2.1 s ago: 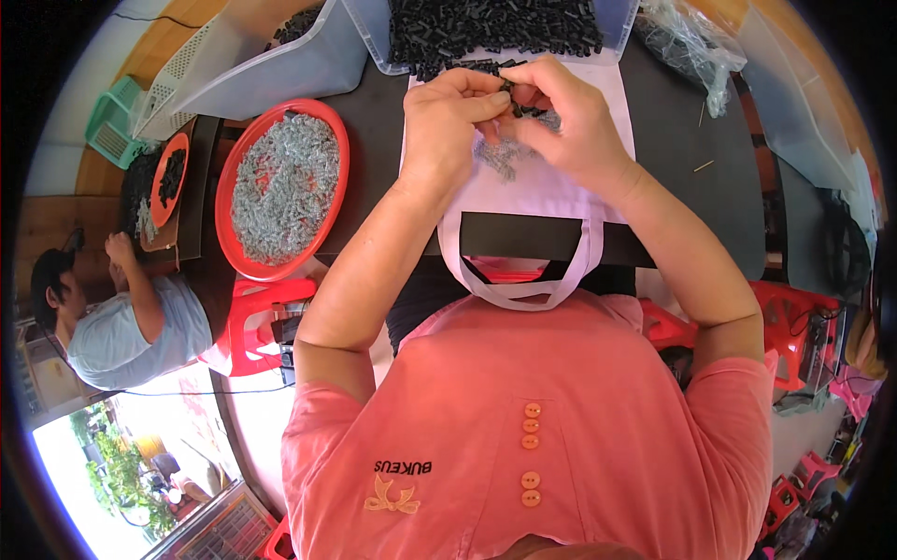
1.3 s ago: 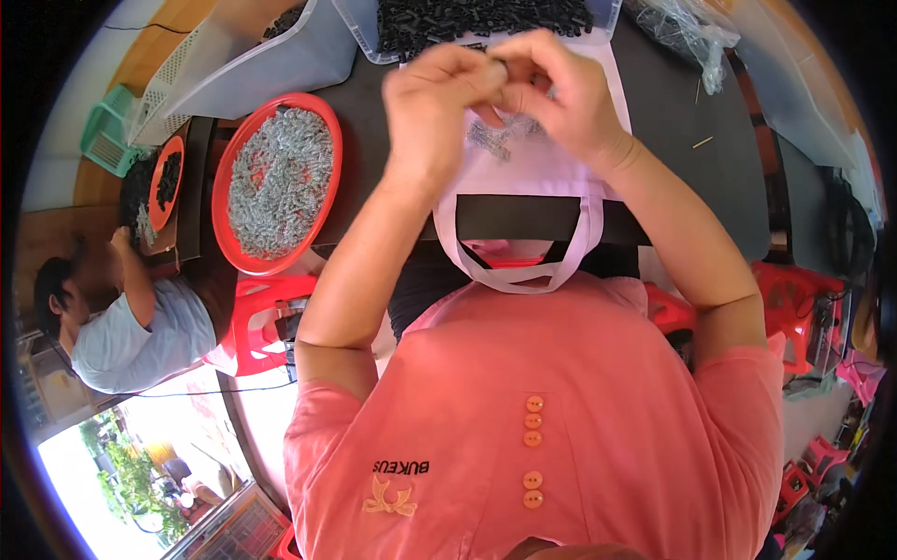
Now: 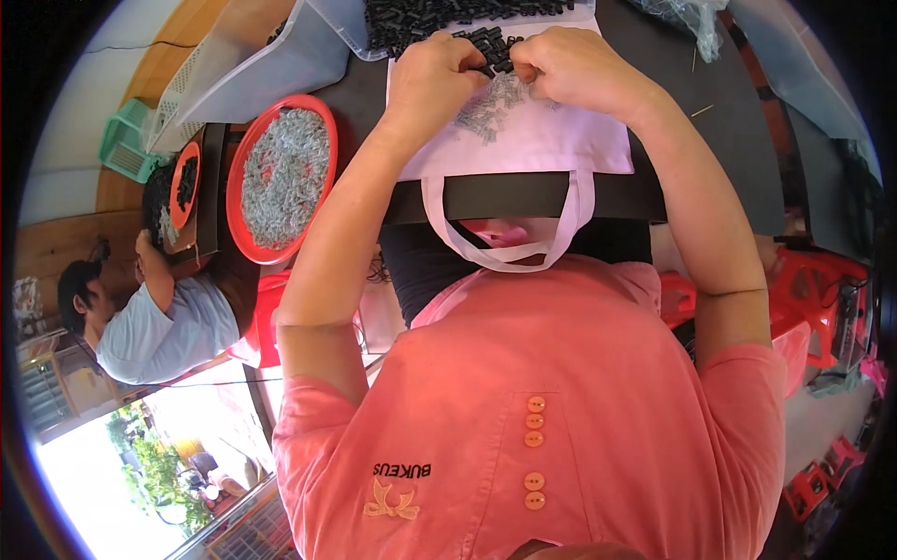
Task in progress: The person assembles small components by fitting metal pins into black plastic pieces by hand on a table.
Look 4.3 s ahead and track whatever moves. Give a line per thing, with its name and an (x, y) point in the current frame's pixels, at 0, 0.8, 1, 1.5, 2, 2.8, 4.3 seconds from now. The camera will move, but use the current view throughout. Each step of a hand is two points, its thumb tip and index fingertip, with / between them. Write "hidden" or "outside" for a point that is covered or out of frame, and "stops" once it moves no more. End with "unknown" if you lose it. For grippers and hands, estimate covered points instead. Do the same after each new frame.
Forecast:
black plastic piece: hidden hidden (454, 87) (476, 70) (504, 53) (511, 72) (506, 70)
small metal spring pin: hidden hidden hidden hidden (503, 44) (509, 63) (506, 62)
left hand: (479, 77)/(474, 60) (458, 86)/(457, 77) (455, 75)/(451, 68) (473, 78)/(476, 68) (500, 55)/(500, 55) (510, 83)/(509, 76) (509, 79)/(506, 67)
right hand: (542, 87)/(537, 77) (510, 125)/(504, 125) (504, 118)/(503, 115) (505, 134)/(501, 125) (512, 42)/(515, 47) (516, 60)/(515, 57) (512, 49)/(507, 37)

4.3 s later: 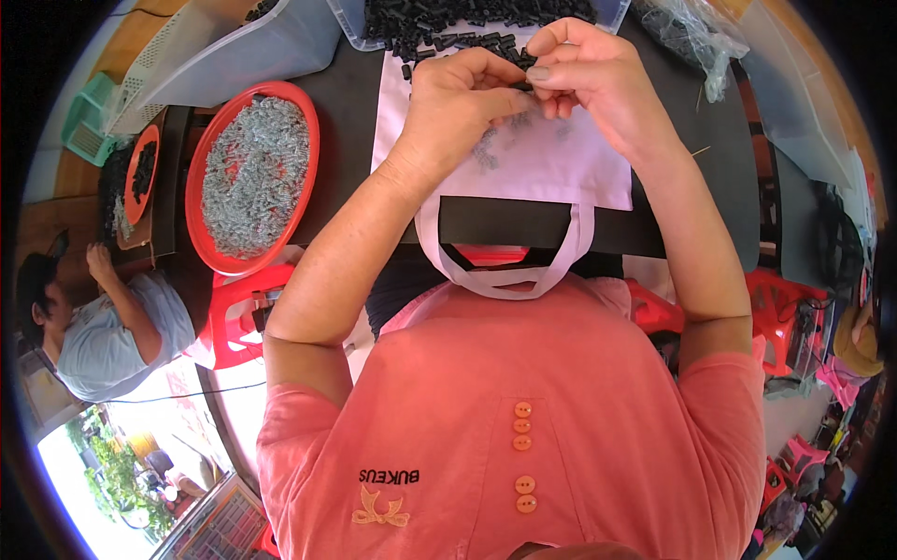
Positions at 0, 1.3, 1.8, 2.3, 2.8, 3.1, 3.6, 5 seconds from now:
black plastic piece: (523, 87) (529, 87) (488, 51) (480, 48) (483, 50) (489, 51) (493, 55) (502, 63)
black plastic piece: hidden hidden hidden (514, 19) (509, 19) (507, 41) (497, 49) (504, 57)
left hand: (525, 98)/(522, 83) (526, 100)/(522, 86) (492, 62)/(492, 58) (482, 55)/(478, 53) (484, 57)/(482, 55) (489, 58)/(490, 57) (494, 63)/(492, 61) (503, 70)/(499, 64)
right hand: (540, 68)/(533, 53) (538, 72)/(535, 59) (548, 24)/(548, 19) (528, 26)/(516, 14) (513, 25)/(507, 17) (510, 46)/(504, 39) (506, 51)/(494, 50) (511, 55)/(498, 45)

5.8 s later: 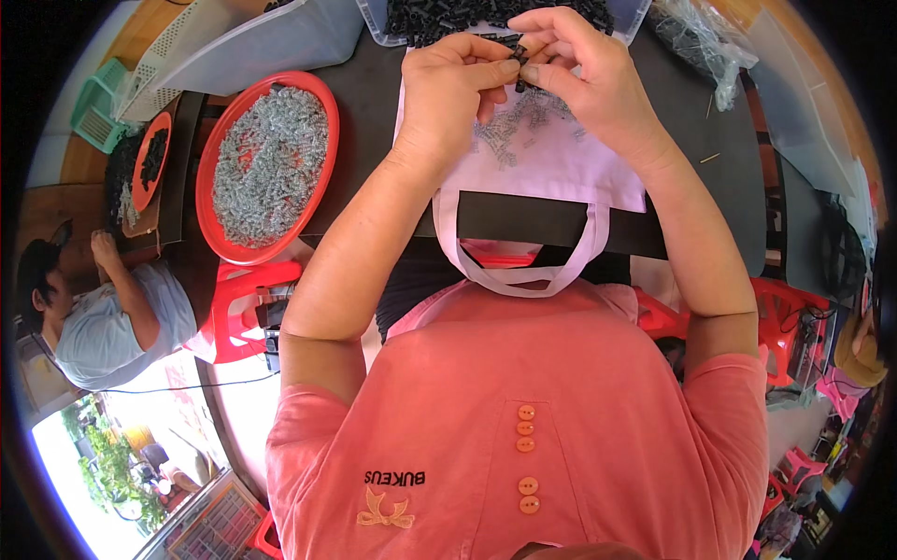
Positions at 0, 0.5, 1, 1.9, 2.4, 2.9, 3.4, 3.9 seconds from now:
black plastic piece: (516, 59) (519, 59) (528, 73) hidden hidden hidden hidden hidden
left hand: (515, 63)/(513, 63) (518, 64)/(520, 65) (524, 73)/(521, 79) (657, 226)/(677, 195) (684, 417)/(709, 410) (653, 443)/(681, 452) (675, 461)/(697, 479) (442, 162)/(449, 147)
right hand: (529, 62)/(521, 38) (522, 72)/(523, 44) (517, 86)/(535, 78) (582, 27)/(582, 21) (585, 34)/(584, 31) (582, 34)/(579, 32) (567, 53)/(548, 42) (542, 45)/(528, 33)

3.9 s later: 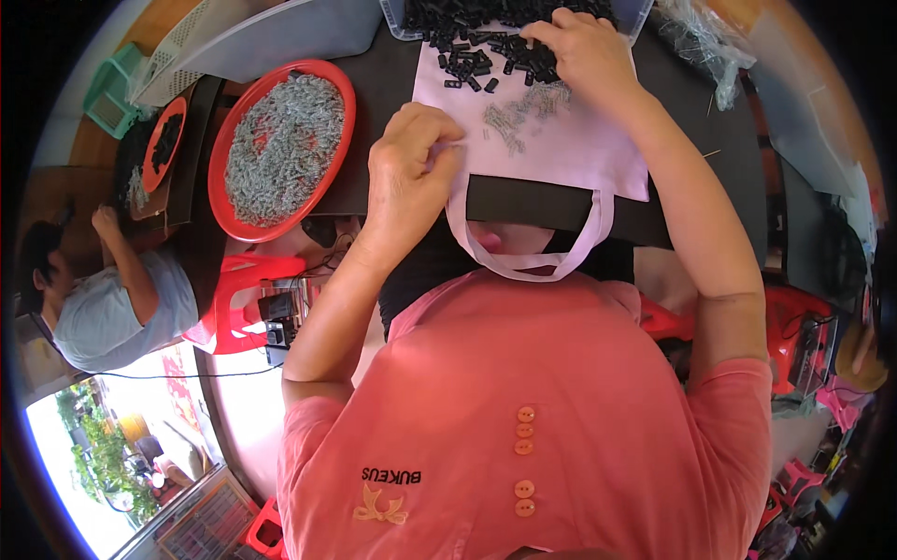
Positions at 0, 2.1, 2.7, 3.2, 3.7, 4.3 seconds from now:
black plastic piece: hidden hidden hidden (517, 42) (536, 52) (538, 55)
small metal spring pin: hidden hidden hidden (519, 67) (538, 44) (538, 48)
left hand: (449, 149)/(457, 135) (489, 23)/(493, 27) (491, 27)/(490, 28) (508, 39)/(512, 39) (532, 56)/(536, 56) (532, 54)/(537, 55)
right hand: (546, 44)/(532, 32) (523, 137)/(514, 133) (521, 136)/(515, 133) (535, 79)/(530, 75) (551, 41)/(541, 39) (549, 46)/(545, 48)

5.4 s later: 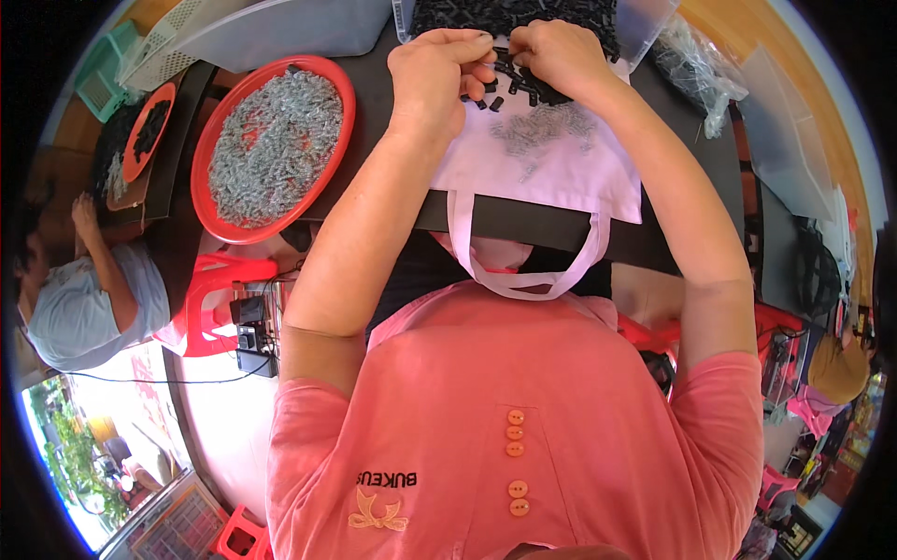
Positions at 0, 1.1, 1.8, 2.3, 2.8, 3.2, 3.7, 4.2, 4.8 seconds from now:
black plastic piece: (489, 35) (524, 61) (528, 64) (535, 64) (542, 74) (536, 72) (536, 69) (534, 64) (528, 67)
black plastic piece: (513, 57) (532, 58) (536, 59) (541, 61) (545, 71) (538, 68) (537, 63) (533, 57) (529, 61)
left hand: (485, 40)/(483, 42) (519, 59)/(521, 62) (525, 65)/(525, 62) (529, 67)/(529, 63) (535, 78)/(535, 76) (530, 76)/(532, 77) stops
right hand: (522, 58)/(521, 50) (538, 62)/(537, 59) (552, 61)/(549, 57) (560, 59)/(558, 54) (557, 64)/(558, 60) (549, 59)/(545, 56) (550, 52)/(542, 51) (548, 55)/(543, 50) (538, 58)/(535, 53)

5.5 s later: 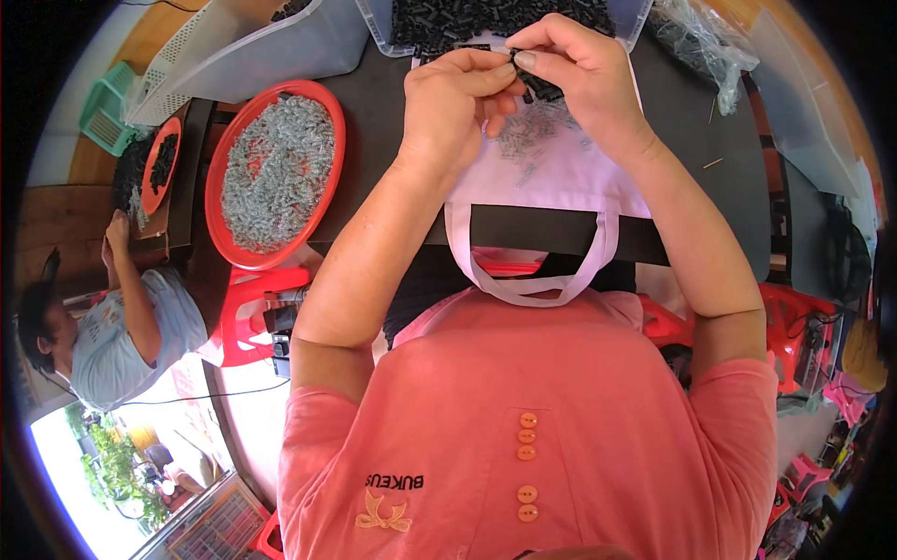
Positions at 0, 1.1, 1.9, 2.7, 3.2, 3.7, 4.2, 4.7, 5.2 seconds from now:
black plastic piece: (513, 62) (512, 67) (509, 59) (526, 77) hidden hidden hidden hidden hidden
black plastic piece: (514, 55) (515, 61) (511, 54) (529, 73) hidden hidden hidden hidden hidden
left hand: (508, 67)/(511, 64) (509, 73)/(512, 74) (500, 62)/(508, 66) (521, 80)/(522, 86) outside (477, 80)/(476, 72) (496, 92)/(491, 82) (495, 79)/(494, 73) (511, 78)/(508, 69)
right hand: (522, 54)/(513, 47) (524, 66)/(514, 57) (515, 76)/(516, 48) (525, 94)/(546, 82) outside (532, 80)/(530, 79) (533, 98)/(534, 90) (527, 89)/(533, 80) (534, 83)/(541, 82)

